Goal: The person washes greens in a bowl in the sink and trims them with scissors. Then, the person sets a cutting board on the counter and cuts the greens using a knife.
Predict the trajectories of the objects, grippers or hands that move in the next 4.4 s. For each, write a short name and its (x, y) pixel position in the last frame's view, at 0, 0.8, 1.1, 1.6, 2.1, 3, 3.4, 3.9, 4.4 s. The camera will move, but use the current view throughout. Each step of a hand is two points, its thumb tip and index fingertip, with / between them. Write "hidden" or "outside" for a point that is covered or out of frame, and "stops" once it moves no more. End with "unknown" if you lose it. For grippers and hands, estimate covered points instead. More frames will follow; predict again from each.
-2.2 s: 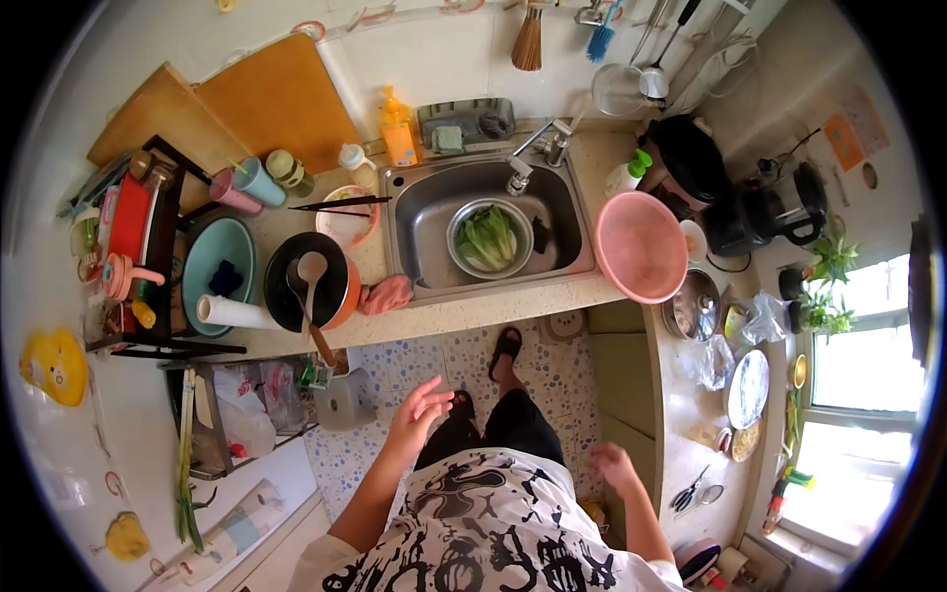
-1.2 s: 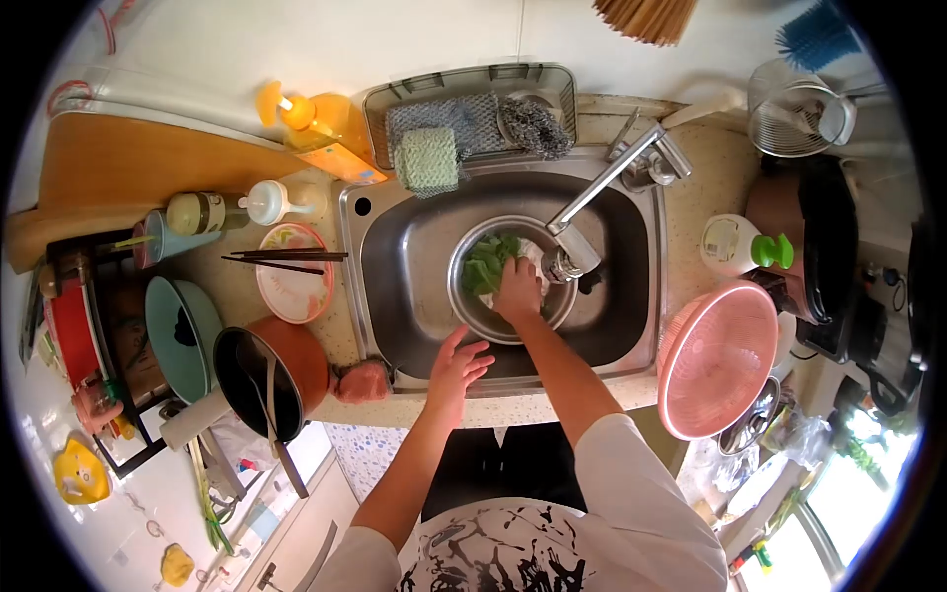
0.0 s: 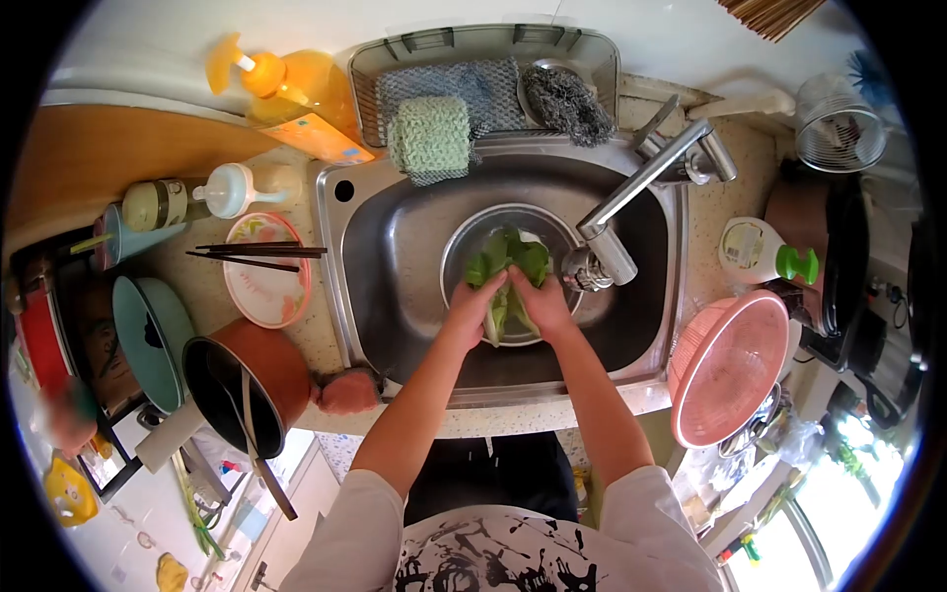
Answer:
bunch of leafy greens: (506, 275) (499, 275) (487, 270) (488, 265) (487, 264) (485, 272) (484, 268) (501, 262) (498, 260)
left hand: (499, 272)/(500, 266) (458, 281)/(485, 265) (458, 283)/(488, 255) (473, 282)/(493, 264) (485, 296)/(483, 271) (484, 311)/(487, 291) (474, 312)/(482, 291) (461, 301)/(464, 290) (473, 297)/(478, 281)
right hand: (515, 270)/(515, 266) (545, 266)/(548, 246) (517, 292)/(524, 264) (495, 319)/(496, 304) (507, 319)/(507, 309) (514, 318)/(520, 300) (518, 315)/(527, 295) (532, 311)/(543, 290) (540, 311)/(550, 292)

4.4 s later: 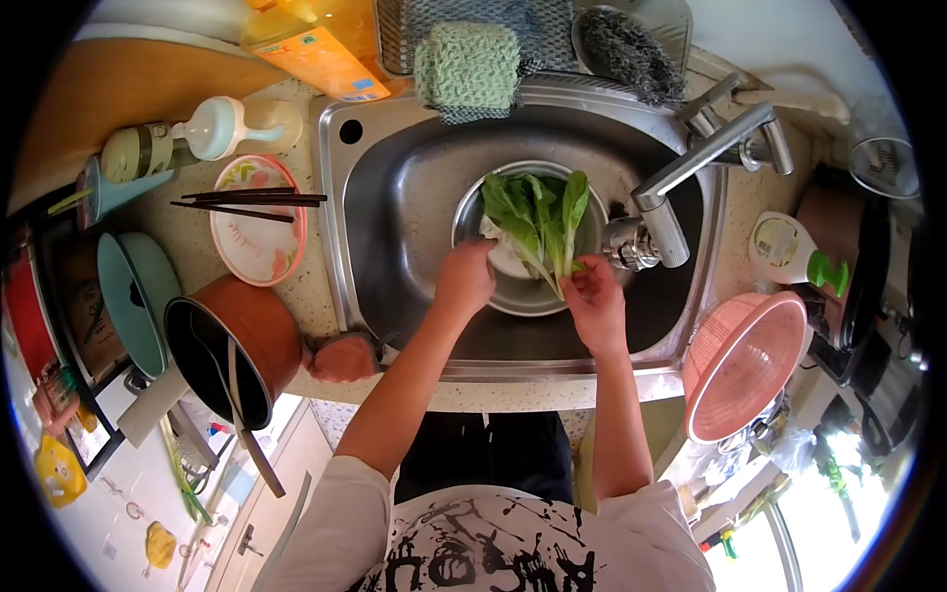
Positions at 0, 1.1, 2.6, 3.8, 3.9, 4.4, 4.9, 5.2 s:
bunch of leafy greens: (536, 222) (506, 219) (519, 250) (420, 250) (413, 250) (427, 250) (458, 252) (429, 255)
left hand: (489, 261)/(495, 242) (473, 254)/(476, 238) (501, 288)/(503, 253) (449, 257)/(446, 241) (443, 256)/(440, 238) (462, 264)/(458, 239) (487, 273)/(482, 257) (447, 264)/(450, 258)
right hand: (562, 282)/(575, 262) (525, 248)/(533, 226) (548, 285)/(554, 256) (516, 260)/(525, 242) (509, 255)/(521, 231) (534, 249)/(524, 239) (523, 263)/(522, 242) (513, 224)/(512, 208)

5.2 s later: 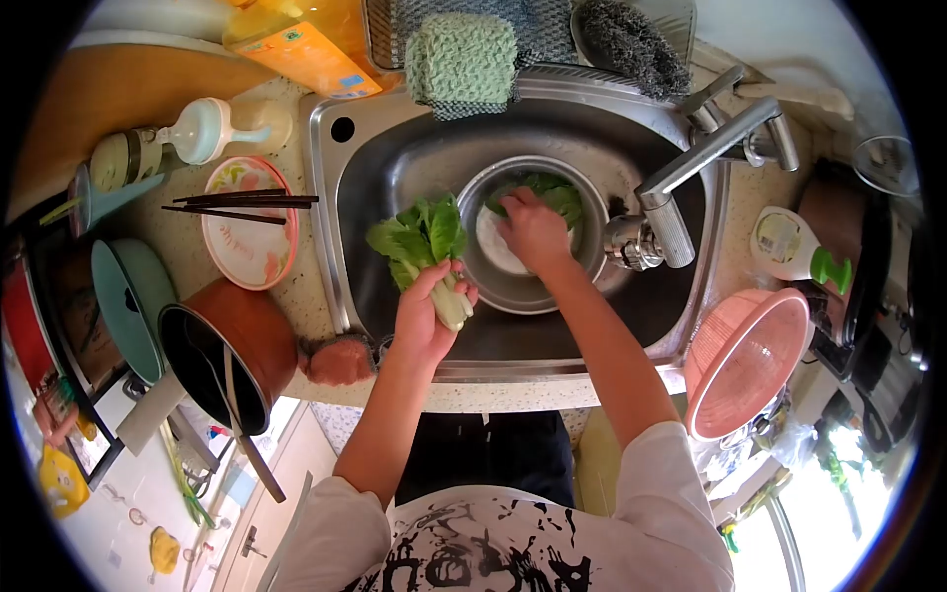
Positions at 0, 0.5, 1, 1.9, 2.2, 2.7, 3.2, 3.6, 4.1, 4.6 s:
bunch of leafy greens: (425, 255) (426, 254) (440, 257) (437, 266) (445, 267) (454, 254) (446, 247) (454, 247) (501, 246) (484, 247)
small dark green leaf scrap: hidden (530, 227) (567, 245) hidden hidden (552, 279) hidden hidden hidden hidden
left hand: (443, 264)/(446, 258) (443, 266)/(446, 257) (459, 269)/(461, 261) (458, 279)/(463, 267) (466, 276)/(473, 261) (488, 263)/(483, 256) (476, 260)/(474, 253) (487, 263)/(483, 252) (518, 282)/(507, 259) (499, 297)/(491, 244)
right hand: (511, 221)/(509, 204) (537, 239)/(525, 211) (565, 253)/(557, 240) (518, 258)/(534, 252) (558, 268)/(543, 262) (525, 284)/(543, 277) (526, 244)/(534, 248) (564, 257)/(535, 251) (532, 290)/(526, 280) (564, 263)/(561, 260)

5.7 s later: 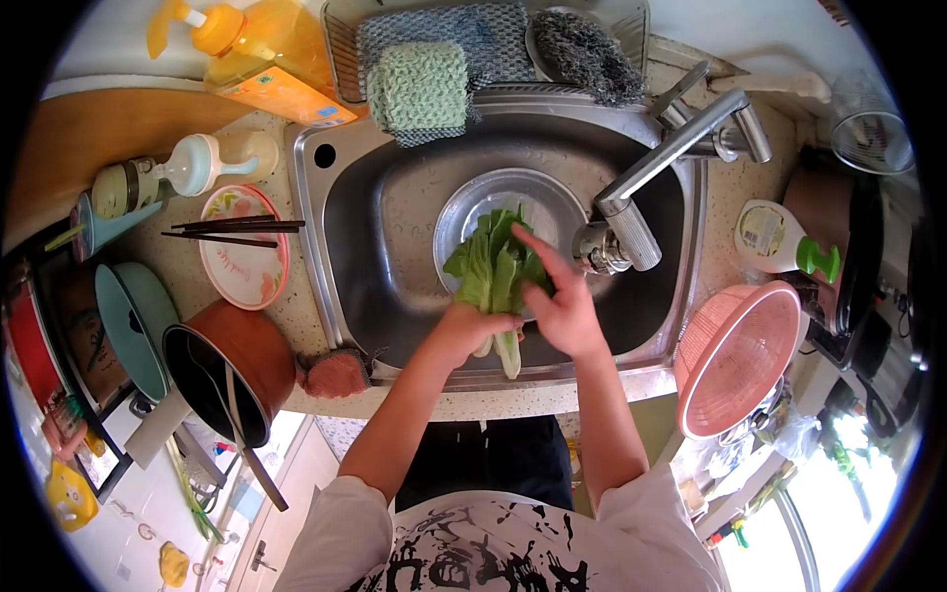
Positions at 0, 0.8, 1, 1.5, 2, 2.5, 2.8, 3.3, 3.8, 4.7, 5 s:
bunch of leafy greens: (496, 277) (428, 293) (414, 293) (425, 324) (429, 345) (419, 346) (443, 386) (520, 454) (743, 505) (779, 527) (765, 527)
small dark green leaf scrap: hidden hidden hidden hidden (559, 440) (575, 397) (666, 453) (744, 514) (813, 465) hidden hidden
left hand: (517, 324)/(514, 288) (458, 320)/(462, 298) (460, 326)/(448, 304) (460, 336)/(468, 318) (455, 354)/(473, 346) (465, 368)/(467, 357) (463, 389)/(470, 393) (538, 450)/(538, 444) (743, 506)/(735, 499) (776, 524)/(769, 521) (766, 533)/(757, 529)
right hand: (530, 284)/(523, 231) (544, 285)/(549, 305) (537, 313)/(538, 301) (523, 398)/(526, 363) (515, 445)/(552, 387) (569, 407)/(575, 383) (666, 459)/(675, 448) (741, 519)/(751, 507) (809, 471)/(816, 463) (751, 553)/(769, 545) (748, 537)/(755, 538)

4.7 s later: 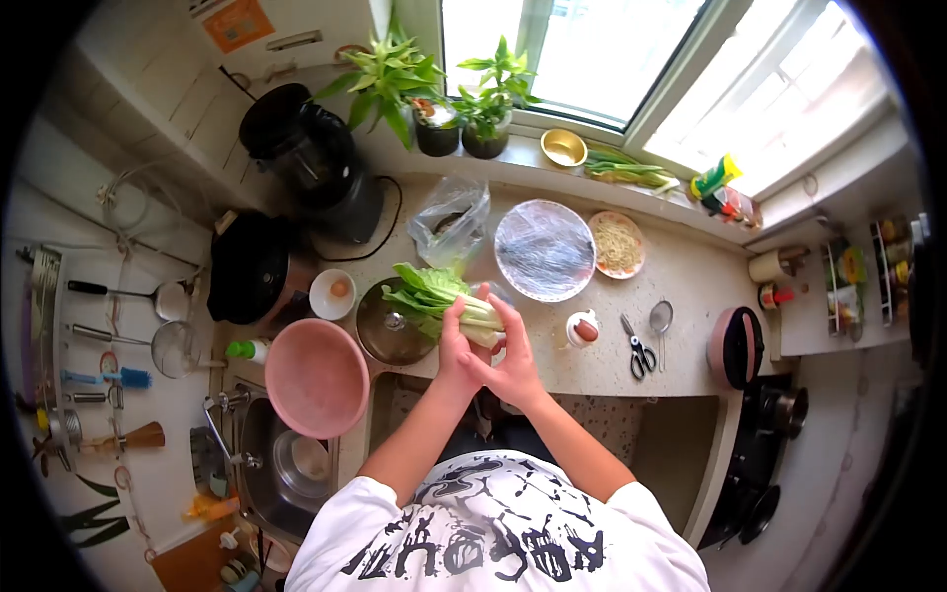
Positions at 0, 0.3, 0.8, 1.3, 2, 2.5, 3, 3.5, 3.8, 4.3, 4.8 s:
bunch of leafy greens: (445, 303) (472, 311) (473, 317) (472, 308) (462, 265) (450, 249) (421, 236) (425, 222) (426, 225) (417, 229) (412, 231)
black-handled scissors: (638, 349) (638, 349) (638, 349) (638, 349) (635, 345) (638, 347) (526, 276) (494, 253) (489, 254) (472, 246) (470, 252)
left hand: (456, 300)/(484, 291) (480, 308)/(508, 301) (476, 348)/(478, 280) (477, 324)/(475, 287) (476, 272)/(466, 243) (466, 256)/(458, 228) (434, 234)/(436, 222) (436, 223)/(437, 217) (436, 225)/(439, 221) (424, 228)/(429, 228) (420, 227)/(430, 230)
right hand: (466, 358)/(492, 300) (495, 332)/(519, 304) (489, 323)/(499, 298) (531, 304)/(540, 276) (642, 364)/(648, 353) (643, 361)/(645, 353) (530, 276)/(531, 271) (495, 245)/(498, 249) (492, 245)/(494, 251) (473, 241)/(480, 252) (472, 249)/(480, 263)

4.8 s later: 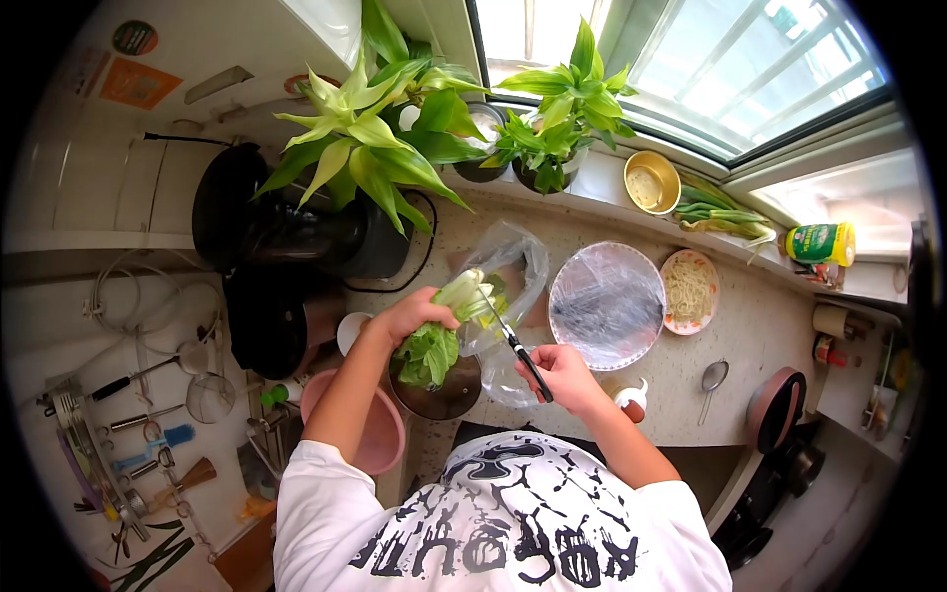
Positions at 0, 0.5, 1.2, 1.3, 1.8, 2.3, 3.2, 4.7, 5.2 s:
bunch of leafy greens: (442, 326) (437, 317) (449, 328) (448, 332) (443, 335) (447, 311) (454, 308) (440, 312) (440, 313)
black-handled scissors: (516, 346) (518, 348) (508, 301) (498, 302) (504, 285) (528, 347) (507, 359) (519, 359) (517, 360)
left hand: (453, 325)/(467, 317) (441, 318)/(457, 309) (454, 325)/(472, 308) (453, 328)/(470, 311) (449, 333)/(460, 318) (453, 319)/(445, 295) (460, 324)/(444, 302) (450, 319)/(462, 299) (449, 322)/(463, 303)
right hand: (516, 365)/(526, 376) (516, 369)/(531, 384) (488, 331)/(504, 312) (481, 329)/(497, 314) (494, 310)/(509, 301) (524, 370)/(529, 363) (500, 370)/(505, 379) (512, 376)/(520, 383) (509, 381)/(516, 383)

